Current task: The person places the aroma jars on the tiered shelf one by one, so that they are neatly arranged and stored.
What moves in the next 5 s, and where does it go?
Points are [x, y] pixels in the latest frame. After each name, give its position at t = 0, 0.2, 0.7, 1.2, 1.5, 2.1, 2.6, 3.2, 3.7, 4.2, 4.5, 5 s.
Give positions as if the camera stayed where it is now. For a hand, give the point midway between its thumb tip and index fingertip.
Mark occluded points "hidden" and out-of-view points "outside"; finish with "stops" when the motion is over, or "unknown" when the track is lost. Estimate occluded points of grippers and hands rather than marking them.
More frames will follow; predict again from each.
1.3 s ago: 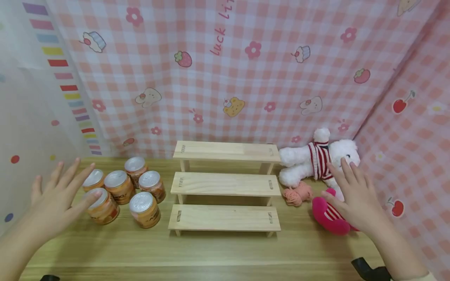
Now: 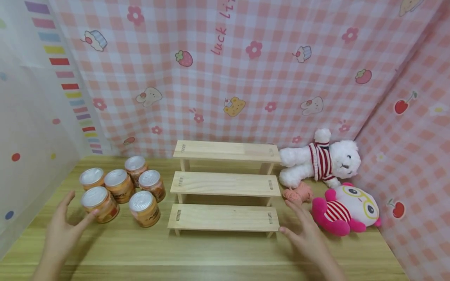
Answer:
orange aroma jar with silver lid: [101, 205] [101, 205] [100, 204] [100, 204] [100, 204] [96, 204] [91, 198] [105, 184] [127, 175] [155, 165] [175, 160] [202, 152]
left hand: [90, 198] [93, 197] [97, 198] [99, 197] [99, 197] [94, 196] [90, 190] [103, 178] [126, 169] [154, 157] [174, 152] [201, 145]

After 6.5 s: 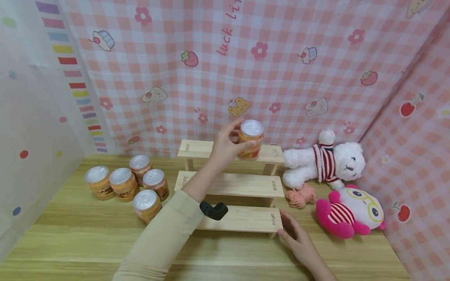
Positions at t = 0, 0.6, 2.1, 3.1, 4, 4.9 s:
left hand: [249, 130] [249, 130] [210, 157] [152, 188] [147, 198] [148, 200]

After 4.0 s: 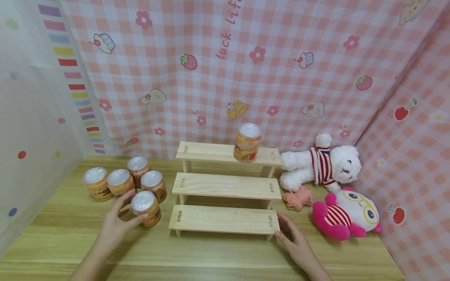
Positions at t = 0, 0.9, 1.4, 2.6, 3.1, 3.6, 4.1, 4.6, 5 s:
orange aroma jar with silver lid: [146, 209] [145, 210] [145, 207] [167, 171] [188, 155] [205, 146] [212, 140] stops
left hand: [145, 200] [146, 202] [147, 199] [168, 162] [188, 146] [204, 136] [212, 131] stops

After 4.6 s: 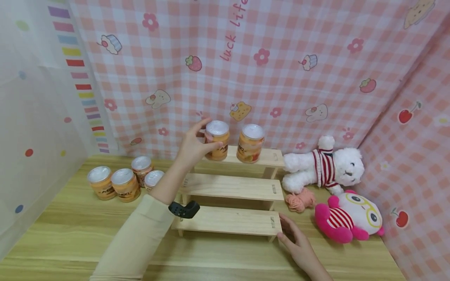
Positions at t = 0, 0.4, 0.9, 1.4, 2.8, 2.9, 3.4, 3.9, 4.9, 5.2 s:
peach-brown aroma jar with silver lid: [155, 183] [155, 183] [155, 183] [155, 183] [155, 183] [155, 183] [156, 188] [156, 187] [152, 178] [150, 175]
left hand: [217, 131] [216, 132] [211, 134] [190, 145] [159, 175] [160, 175] [157, 179] [157, 180] [152, 170] [151, 165]

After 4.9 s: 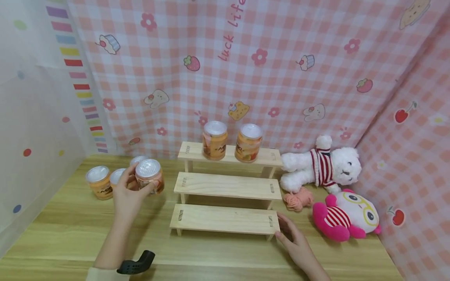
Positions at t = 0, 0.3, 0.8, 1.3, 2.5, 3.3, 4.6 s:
peach-brown aroma jar with silver lid: [150, 176] [149, 172] [163, 169] [197, 174] [243, 176] stops
left hand: [150, 170] [149, 165] [163, 161] [196, 166] [242, 166] [244, 167] [215, 175]

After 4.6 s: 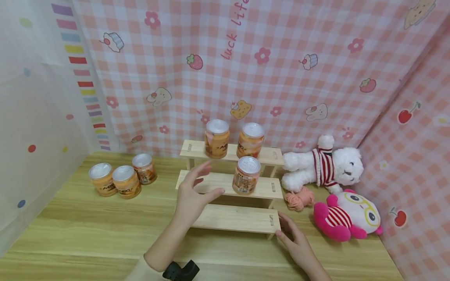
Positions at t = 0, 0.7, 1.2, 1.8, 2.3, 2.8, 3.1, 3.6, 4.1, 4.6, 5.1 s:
orange aroma jar with silver lid: [103, 180] [103, 180] [103, 180] [103, 180] [103, 180] [103, 179] [102, 179] [101, 181] [96, 182] [88, 179] [101, 175]
left hand: [217, 173] [163, 181] [129, 185] [104, 179] [105, 173] [106, 172] [105, 171] [104, 173] [98, 174] [90, 172] [104, 168]

